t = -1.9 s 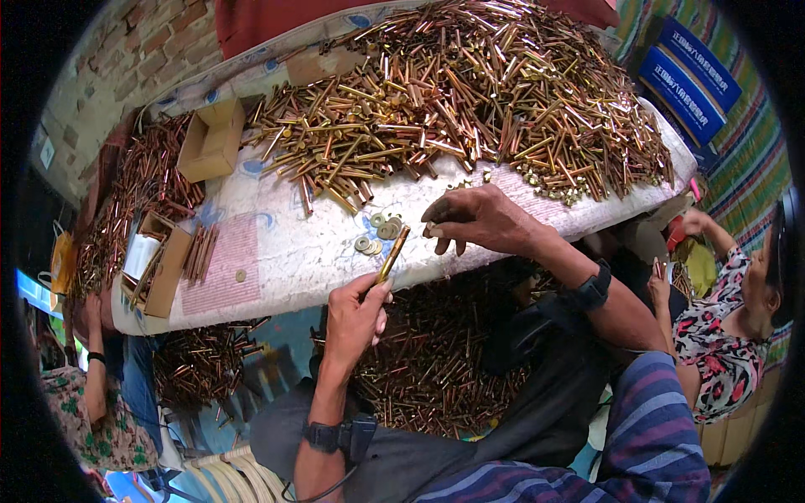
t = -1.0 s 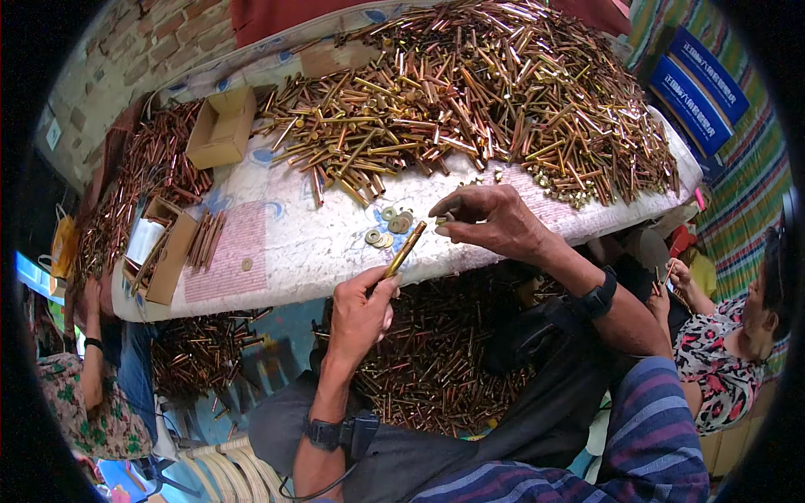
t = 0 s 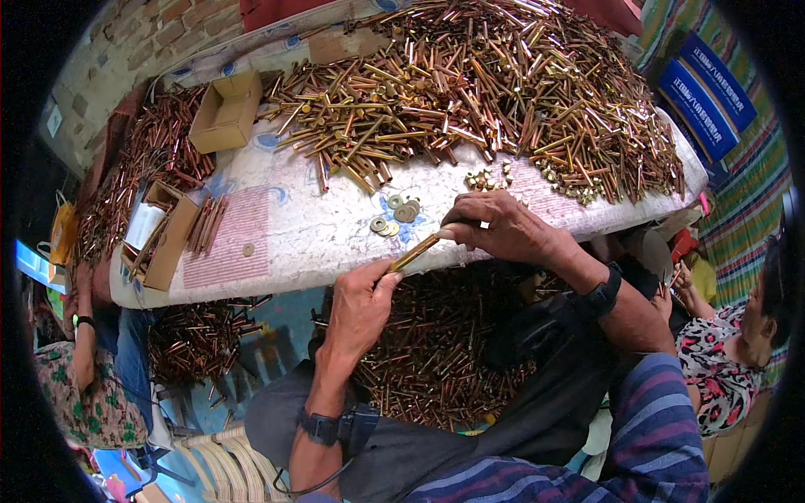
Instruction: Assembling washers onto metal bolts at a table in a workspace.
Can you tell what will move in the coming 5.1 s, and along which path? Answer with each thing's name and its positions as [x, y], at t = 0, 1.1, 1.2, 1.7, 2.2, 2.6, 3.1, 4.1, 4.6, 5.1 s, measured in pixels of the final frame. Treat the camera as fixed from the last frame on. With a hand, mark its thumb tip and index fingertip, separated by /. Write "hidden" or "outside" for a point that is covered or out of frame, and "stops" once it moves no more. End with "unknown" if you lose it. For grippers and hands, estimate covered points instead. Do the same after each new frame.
brass bolt with sleeve: [414, 254] [421, 260] [425, 260] [421, 260] [419, 258] [411, 261] [415, 270] [412, 269] [417, 272] [422, 280]
small brass nut: [444, 233] [446, 242] [445, 241] [441, 241] [436, 240] [432, 240] [429, 259] hidden hidden hidden
left hand: [393, 275]/[392, 266] [403, 283]/[402, 281] [406, 283]/[405, 281] [404, 280]/[406, 274] [405, 280]/[409, 276] [404, 280]/[412, 269] [409, 283]/[416, 272] [395, 283]/[397, 272] [399, 291]/[394, 278] [408, 300]/[404, 287]
right hand: [446, 234]/[445, 225] [447, 237]/[456, 238] [445, 235]/[456, 229] [442, 234]/[457, 243] [443, 236]/[449, 229] [440, 253]/[431, 232] [437, 272]/[443, 250] [438, 254]/[462, 251] [448, 252]/[460, 258] [447, 254]/[462, 258]

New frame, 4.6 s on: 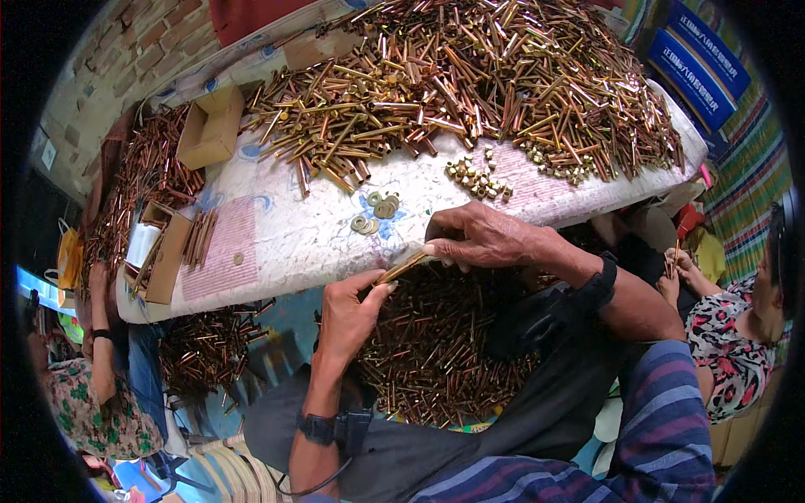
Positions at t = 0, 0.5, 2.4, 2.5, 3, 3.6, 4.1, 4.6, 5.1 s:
long brass bolt: hidden hidden hidden hidden hidden hidden [392, 215] [359, 250] [339, 259]
left hand: [385, 288]/[381, 275] [395, 296]/[391, 283] [402, 289]/[396, 280] [401, 288]/[395, 280] [404, 285]/[399, 277] [389, 283]/[385, 272] [361, 268]/[350, 243] [339, 274]/[341, 265] [330, 283]/[333, 296]
right hand: [426, 245]/[442, 250] [428, 247]/[447, 250] [471, 140]/[488, 138] [463, 140]/[481, 136] [413, 157]/[433, 150] [393, 149]/[409, 141] [414, 220]/[422, 215] [373, 214]/[380, 210] [373, 224]/[380, 210]

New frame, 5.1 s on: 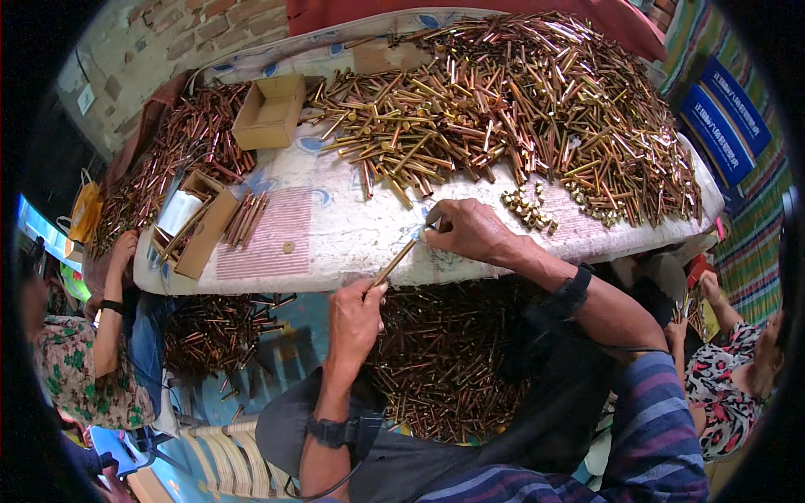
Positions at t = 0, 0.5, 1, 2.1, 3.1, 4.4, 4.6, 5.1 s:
long brass bolt: [392, 264] [413, 252] [396, 232] [424, 243] [448, 251] [447, 250] [453, 254] [452, 257]
flat metal washer: [428, 228] [433, 225] [385, 260] hidden hidden hidden hidden hidden
copper-colored metal sleeve: hidden hidden hidden [467, 203] [450, 249] [447, 250] [454, 254] [452, 258]
small brass nut: hidden hidden hidden hidden [508, 194] [471, 229] hidden hidden
left hand: [380, 286]/[380, 299] [405, 277]/[407, 292] [394, 262]/[401, 274] [418, 266]/[418, 285] [437, 275]/[437, 281] [430, 274]/[433, 279] [432, 274]/[432, 281] [438, 278]/[438, 286]
right hand: [431, 236]/[437, 224] [433, 231]/[431, 223] [421, 198]/[425, 183] [492, 178]/[497, 199] [503, 200]/[509, 196] [475, 227]/[474, 228] [475, 228]/[491, 231] [477, 239]/[494, 243]

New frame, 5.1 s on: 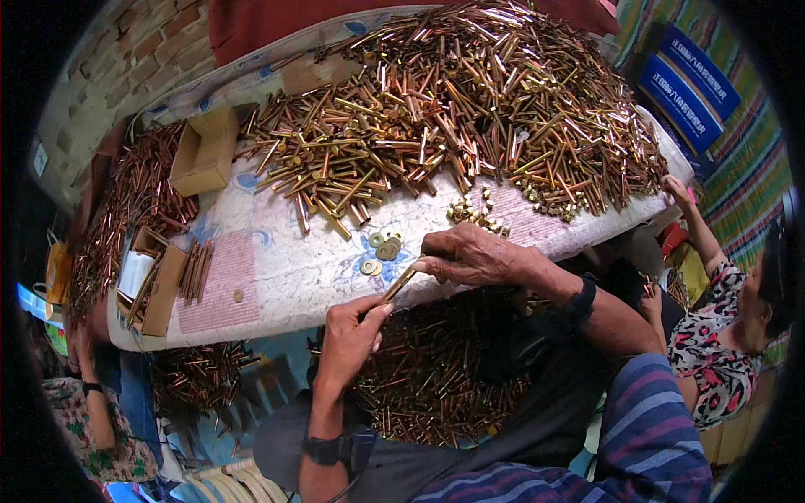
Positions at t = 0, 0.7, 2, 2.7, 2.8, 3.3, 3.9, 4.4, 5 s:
long brass bolt: hidden hidden [387, 257] [381, 278] [377, 277] [370, 272] [374, 265] [367, 258] [359, 258]
flat metal washer: hidden hidden hidden hidden hidden [395, 237] [381, 242] [357, 285] [349, 285]
left hand: [387, 308]/[389, 313] [395, 311]/[396, 309] [366, 294]/[353, 269] [360, 301]/[358, 295] [356, 301]/[355, 297] [354, 298]/[354, 299] [362, 290]/[368, 290] [356, 291]/[366, 297] [351, 290]/[357, 302]
right hand: [418, 266]/[439, 264] [420, 269]/[451, 275] [409, 257]/[414, 246] [402, 245]/[396, 225] [403, 256]/[387, 240] [398, 236]/[401, 228] [387, 236]/[383, 242] [376, 245]/[367, 235] [387, 220]/[397, 212]

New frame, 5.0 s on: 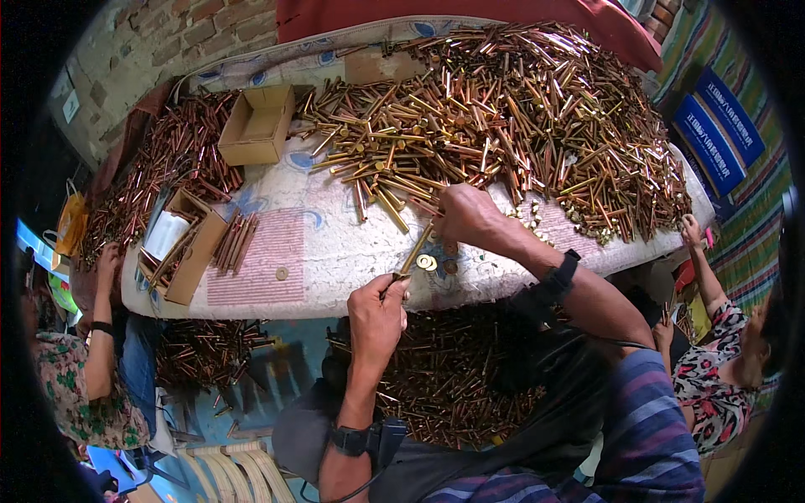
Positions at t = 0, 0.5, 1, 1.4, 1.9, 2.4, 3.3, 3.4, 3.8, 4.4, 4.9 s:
long brass bolt: [415, 251] [435, 254] [435, 254] [433, 246] [440, 264] [438, 261] [442, 270] [442, 270] [439, 267] [440, 273] [444, 280]
flat metal washer: [401, 277] [421, 279] [424, 279] [424, 276] hidden hidden hidden hidden hidden hidden hidden
copper-colored metal sleeve: hidden [447, 204] [446, 205] [442, 235] [442, 261] [438, 262] [442, 270] [442, 270] [439, 267] [439, 273] [442, 280]
small brass nut: hidden hidden hidden hidden hidden [511, 219] [468, 242] [467, 242] [470, 241] [466, 249] [469, 256]
left hand: [403, 282]/[407, 294] [423, 283]/[427, 299] [428, 283]/[432, 297] [431, 281]/[436, 296] [440, 293]/[441, 291] [433, 287]/[434, 298] [434, 298]/[435, 293] [434, 297]/[435, 293] [425, 295]/[427, 289] [421, 297]/[419, 292] [428, 305]/[431, 304]
right hand: [442, 220]/[451, 213] [459, 217]/[451, 223] [456, 218]/[448, 223] [436, 265]/[430, 264] [447, 256]/[448, 259] [511, 227]/[514, 214] [470, 261]/[463, 248] [469, 262]/[463, 249] [478, 242]/[472, 234] [474, 253]/[466, 243] [478, 261]/[469, 249]

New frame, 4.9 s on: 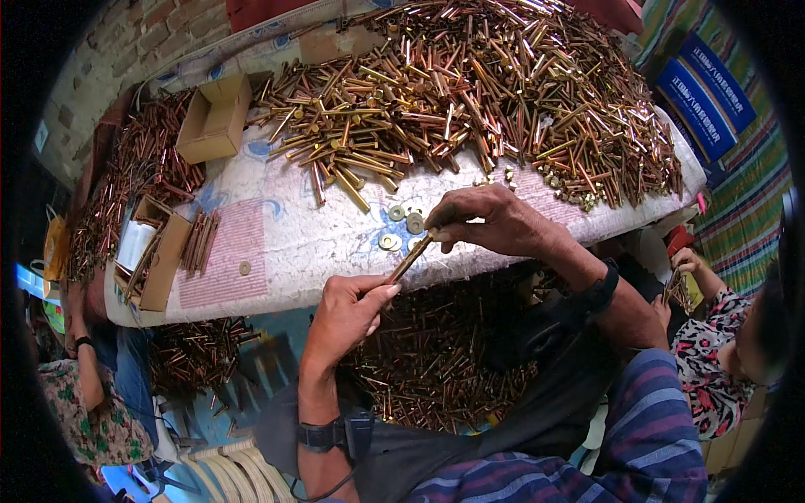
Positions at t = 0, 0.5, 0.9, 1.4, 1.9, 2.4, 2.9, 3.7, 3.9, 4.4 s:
long brass bolt: [409, 260] [413, 266] [413, 268] [415, 268] [416, 269] [409, 273] [432, 294] hidden hidden hidden
copper-colored metal sleeve: [409, 260] [413, 266] [413, 269] [415, 268] [416, 269] [411, 273] [432, 294] hidden hidden hidden
small brass nut: [433, 233] hidden hidden hidden hidden hidden [461, 281] hidden hidden hidden
long brass bolt: [352, 194] [352, 194] [352, 194] [352, 194] [352, 194] [352, 194] [352, 194] [402, 261] [405, 252] [389, 244]
left hand: [395, 289]/[399, 286] [389, 292]/[391, 283] [392, 292]/[392, 284] [397, 290]/[394, 285] [396, 288]/[394, 285] [394, 293]/[391, 283] [417, 310]/[407, 298] [376, 278]/[368, 255] [379, 279]/[377, 267] [368, 275]/[371, 274]
right hand: [444, 238]/[432, 225] [437, 246]/[444, 232] [432, 244]/[455, 244] [430, 248]/[456, 253] [428, 243]/[461, 255] [419, 249]/[463, 263] [378, 210]/[394, 194] [428, 245]/[441, 253] [429, 224]/[443, 236] [436, 173]/[456, 171]

